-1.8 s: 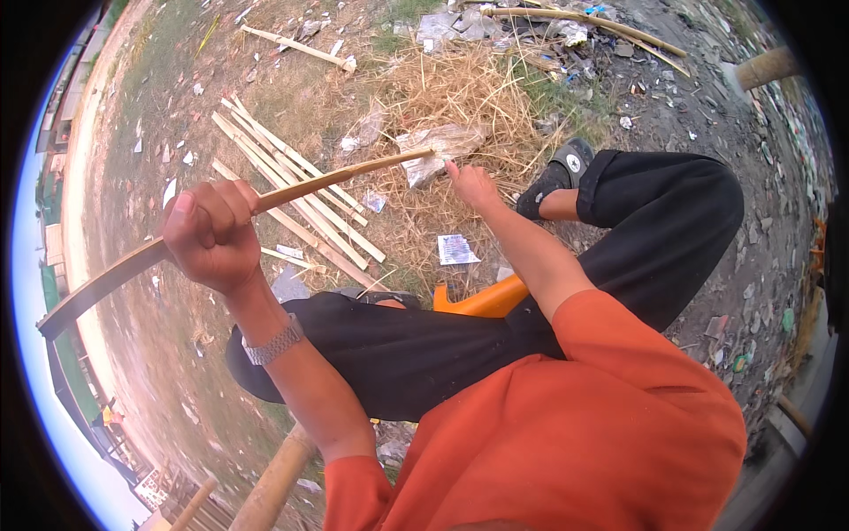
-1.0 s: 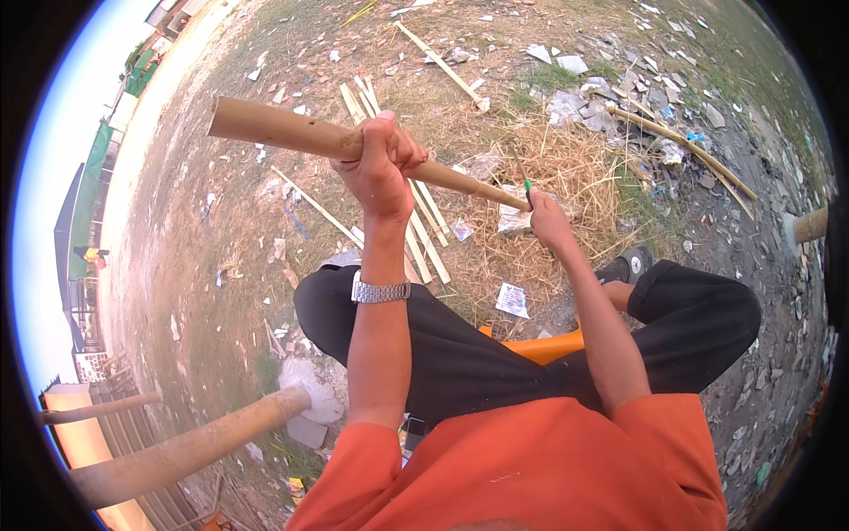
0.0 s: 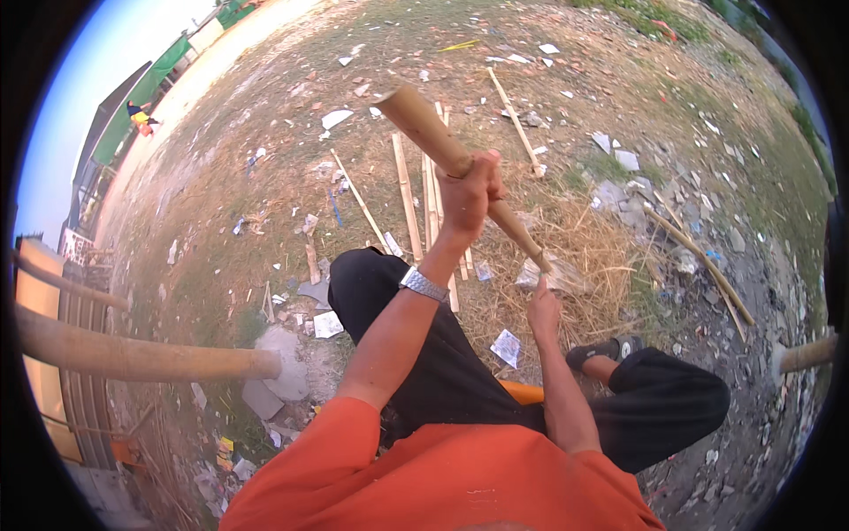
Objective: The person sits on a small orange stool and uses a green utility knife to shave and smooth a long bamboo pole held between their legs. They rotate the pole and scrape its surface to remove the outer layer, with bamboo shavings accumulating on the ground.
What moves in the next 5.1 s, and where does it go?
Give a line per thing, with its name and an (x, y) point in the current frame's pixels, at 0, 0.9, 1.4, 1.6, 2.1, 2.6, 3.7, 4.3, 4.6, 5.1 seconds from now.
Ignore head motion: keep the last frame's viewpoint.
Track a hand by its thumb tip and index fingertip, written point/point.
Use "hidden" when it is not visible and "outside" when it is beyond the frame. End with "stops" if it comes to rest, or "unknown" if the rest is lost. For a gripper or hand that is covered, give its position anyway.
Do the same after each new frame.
long split bamboo pole: (491, 206) (504, 201) (523, 206) (529, 207) (511, 200) (516, 196) (519, 204) (525, 214) stops
green utility knife: (541, 275) (538, 269) (534, 264) (534, 301) (559, 269) (552, 274) (554, 271) (548, 280) stops
left hand: (491, 153)/(485, 179) (478, 140)/(464, 177) (500, 152)/(477, 186) (513, 155)/(490, 189) (493, 137)/(471, 172) (505, 134)/(483, 168) (509, 143)/(488, 176) (514, 151)/(490, 185) stops
right hand: (542, 278)/(537, 296) (544, 273)/(532, 293) (539, 266)/(528, 293) (539, 298)/(535, 325) (555, 275)/(563, 284) (550, 271)/(555, 281) (550, 276)/(543, 296) (545, 282)/(545, 294) stops

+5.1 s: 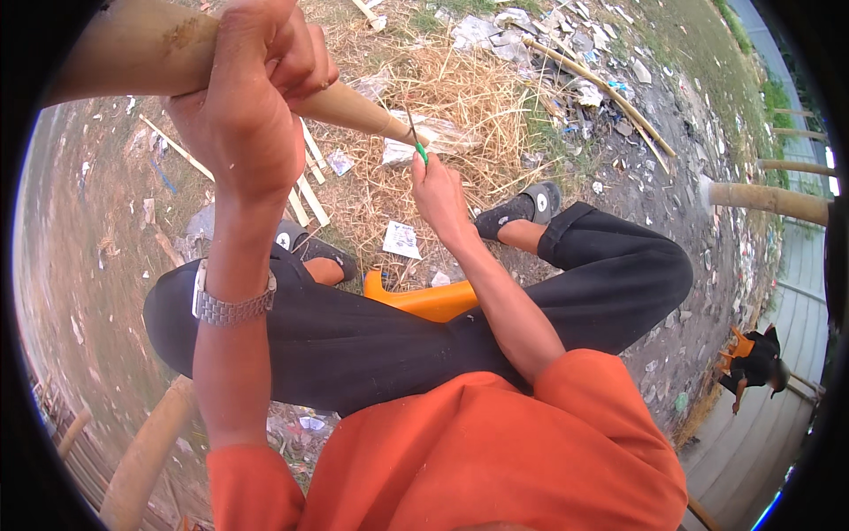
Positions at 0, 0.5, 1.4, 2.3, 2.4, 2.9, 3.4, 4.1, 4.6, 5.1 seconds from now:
long split bamboo pole: (329, 104) (342, 104) (333, 118) (346, 115) (339, 117) (338, 102) (326, 100) (319, 96) (298, 88) (325, 88)
green utility knife: (421, 151) (429, 153) (431, 151) (421, 169) (423, 166) (422, 165) (446, 188) (435, 161) (440, 170) (435, 155)
left hand: outside/(238, 80) outside/(251, 69) outside/(248, 86) (258, 50)/(226, 113) (239, 58)/(215, 114) (240, 30)/(211, 93) (236, 21)/(214, 89) (245, 10)/(227, 85) (214, 16)/(201, 86) (232, 16)/(213, 86)
right hand: (418, 161)/(424, 170) (426, 160)/(434, 167) (431, 156)/(437, 165) (419, 179)/(427, 181) (420, 178)/(429, 180) (418, 176)/(425, 181) (445, 194)/(450, 199) (437, 169)/(440, 176) (437, 174)/(441, 182) (431, 163)/(439, 166)

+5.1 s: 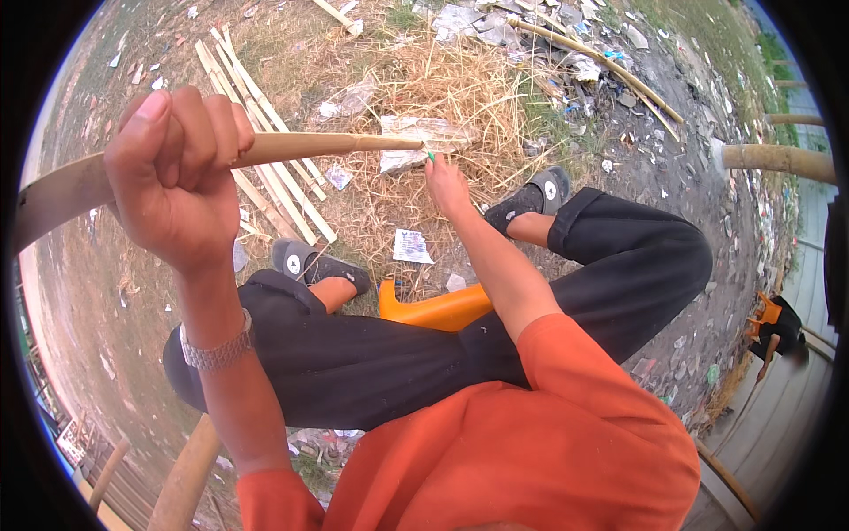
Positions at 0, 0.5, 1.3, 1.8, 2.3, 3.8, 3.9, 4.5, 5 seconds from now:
long split bamboo pole: (265, 147) (247, 162) (234, 183) (231, 159) (251, 182) (276, 177) (280, 181) (280, 188) (280, 180)
green utility knife: (431, 155) (431, 155) (433, 147) (438, 138) (390, 159) (392, 155) (392, 157) (399, 154) (383, 158)
left hand: (147, 110)/(158, 178) (137, 138)/(144, 197) (133, 168)/(145, 213) (129, 113)/(135, 179) (139, 139)/(154, 213) (164, 141)/(184, 213) (165, 143)/(184, 215) (176, 152)/(183, 214) (173, 145)/(176, 207)
right hand: (428, 164)/(438, 165) (429, 161)/(435, 162) (440, 150)/(438, 162) (441, 136)/(439, 153) (398, 164)/(402, 186) (397, 163)/(404, 183) (399, 162)/(405, 183) (408, 159)/(417, 181) (399, 163)/(406, 185)

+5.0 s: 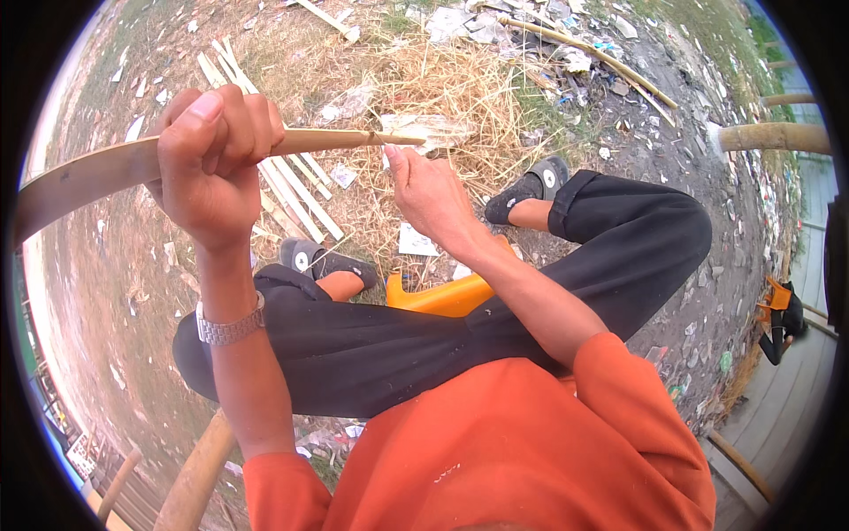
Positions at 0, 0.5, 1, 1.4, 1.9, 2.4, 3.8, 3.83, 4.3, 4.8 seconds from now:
long split bamboo pole: (292, 141) (294, 135) (276, 135) (275, 133) (283, 133) (283, 127) (296, 136) (297, 135) (260, 138) (265, 141)
green utility knife: (386, 146) (423, 156) (382, 145) (395, 144) (391, 145) (406, 143) (426, 155) (431, 158) (403, 147) (408, 144)
left hand: (200, 106)/(196, 165) (198, 98)/(197, 160) (180, 94)/(187, 155) (187, 87)/(195, 150) (193, 86)/(197, 150) (187, 90)/(189, 152) (190, 109)/(191, 170) (191, 106)/(191, 169) (160, 107)/(169, 168) (170, 106)/(179, 170)
right hand: (401, 149)/(409, 172) (425, 158)/(434, 176) (390, 150)/(396, 175) (401, 151)/(407, 172) (399, 149)/(406, 174) (411, 147)/(417, 174) (432, 158)/(438, 181) (438, 162)/(445, 184) (404, 151)/(410, 175) (413, 149)/(417, 171)

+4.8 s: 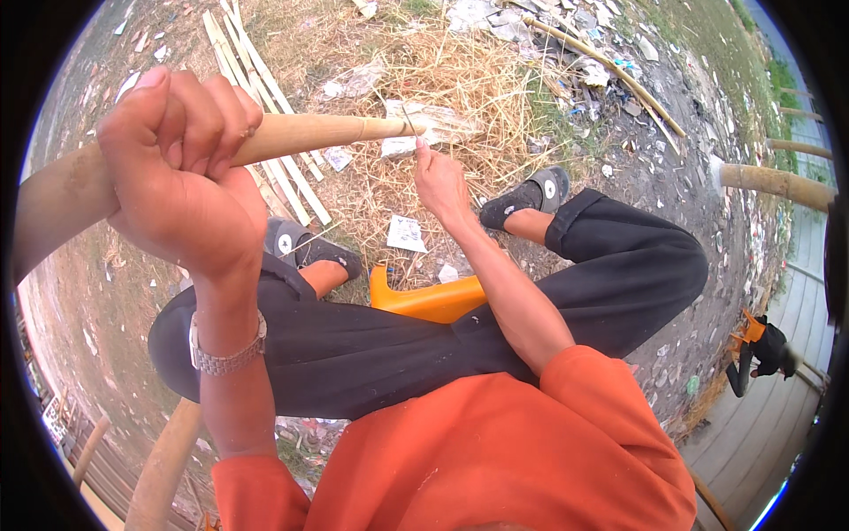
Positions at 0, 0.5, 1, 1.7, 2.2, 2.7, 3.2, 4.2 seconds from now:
long split bamboo pole: (272, 135) (273, 136) (260, 133) (269, 131) (294, 129) (312, 151) (307, 165) (292, 158)
green utility knife: (417, 137) (414, 137) (421, 135) (432, 134) (441, 146) (409, 133) (416, 155) (398, 146)
left hand: (154, 79)/(160, 163) (149, 85)/(160, 170) (137, 90)/(142, 173) (142, 92)/(145, 171) (153, 95)/(160, 182) (194, 157)/(201, 204) (210, 150)/(214, 205) (178, 104)/(191, 188)
right hand: (422, 144)/(421, 167) (422, 143)/(424, 166) (425, 139)/(429, 161) (437, 141)/(440, 161) (444, 146)/(453, 164) (416, 140)/(421, 182) (423, 161)/(424, 192) (409, 154)/(407, 181)

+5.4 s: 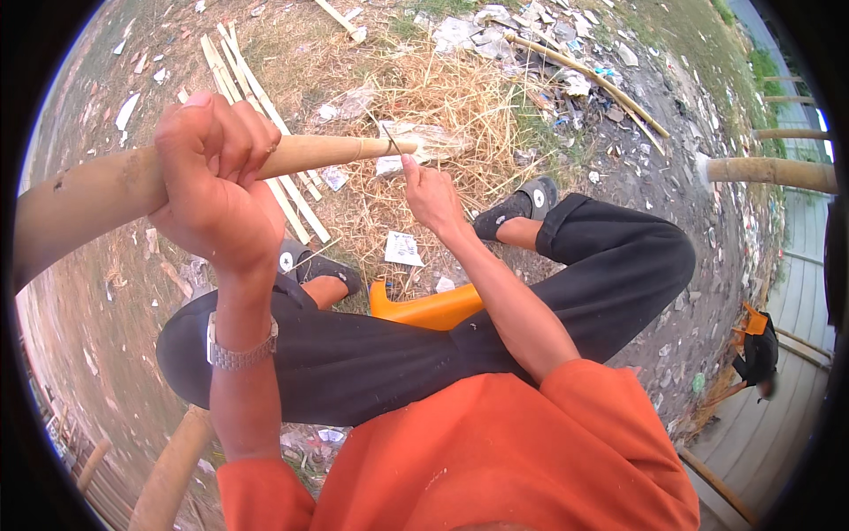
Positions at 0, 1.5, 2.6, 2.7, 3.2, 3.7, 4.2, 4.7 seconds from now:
long split bamboo pole: (287, 154) (291, 142) (289, 135) stops
green utility knife: (401, 154) (409, 154) (445, 151) (434, 151) (409, 161) (410, 158) (416, 154) (428, 159)
left hand: (197, 97)/(202, 169) (196, 93)/(198, 164) (208, 69)/(206, 134) (204, 70)/(202, 137) (188, 83)/(188, 155) (181, 81)/(182, 150) stops
right hand: (409, 159)/(413, 188) (415, 157)/(418, 185) (450, 167)/(447, 168) (436, 167)/(437, 163) (411, 177)/(424, 177) (414, 176)/(425, 175) (417, 168)/(429, 168) (427, 171)/(437, 171)

